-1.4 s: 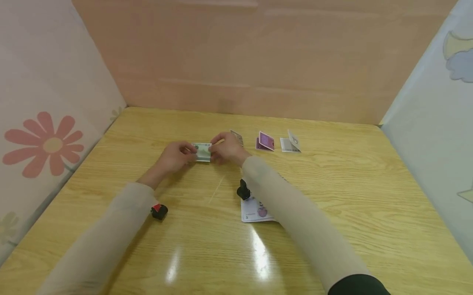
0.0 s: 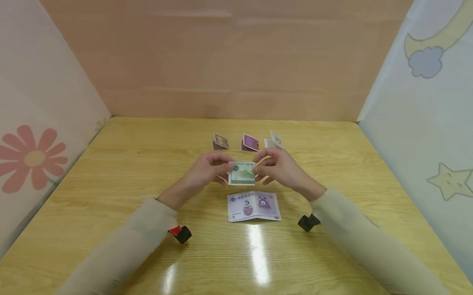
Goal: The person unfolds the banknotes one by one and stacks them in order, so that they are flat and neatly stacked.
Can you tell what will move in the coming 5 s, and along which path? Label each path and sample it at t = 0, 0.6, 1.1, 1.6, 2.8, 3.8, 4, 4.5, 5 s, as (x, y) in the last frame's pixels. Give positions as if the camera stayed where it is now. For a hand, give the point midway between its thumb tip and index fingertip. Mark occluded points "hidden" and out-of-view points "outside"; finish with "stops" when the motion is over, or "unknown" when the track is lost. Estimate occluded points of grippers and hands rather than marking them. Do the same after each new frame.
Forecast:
green banknote: (242, 173) (247, 177) (246, 175) (253, 179) (253, 204) stops
left hand: (238, 165) (242, 169) (235, 168) (234, 172) (236, 201) (237, 202) (237, 200) (254, 173) (284, 143)
right hand: (258, 167) (265, 160) (263, 164) (279, 172) (275, 198) (275, 199) (275, 197) (291, 182) (298, 176)

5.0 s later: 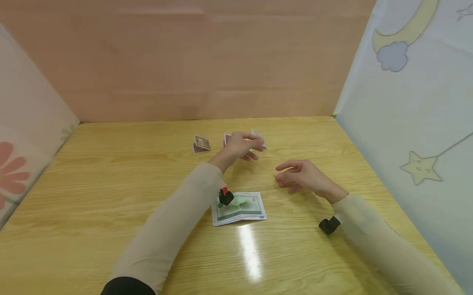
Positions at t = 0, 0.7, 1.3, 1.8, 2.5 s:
left hand: (266, 141) (263, 142) (260, 149) stops
right hand: (283, 174) (286, 169) (281, 144) (269, 136) (269, 135)

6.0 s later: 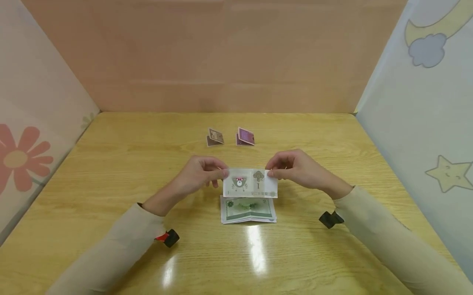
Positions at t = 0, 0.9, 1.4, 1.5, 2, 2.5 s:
white-grey cartoon banknote: (250, 183) (249, 207) stops
left hand: (231, 174) (232, 204) (232, 202) (232, 201) (233, 186) (246, 144)
right hand: (272, 175) (266, 199) (267, 200) (267, 201) (271, 185) (276, 172)

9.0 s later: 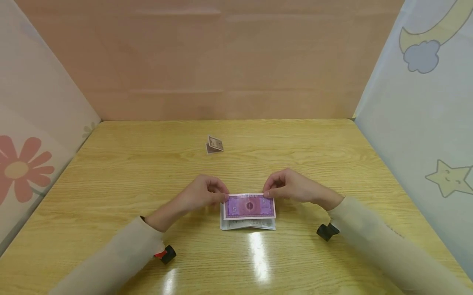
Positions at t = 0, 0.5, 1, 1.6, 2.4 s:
left hand: (230, 200) (230, 207) (230, 209) (229, 198) (218, 145)
right hand: (270, 197) (268, 205) (267, 207) (268, 193) (265, 168)

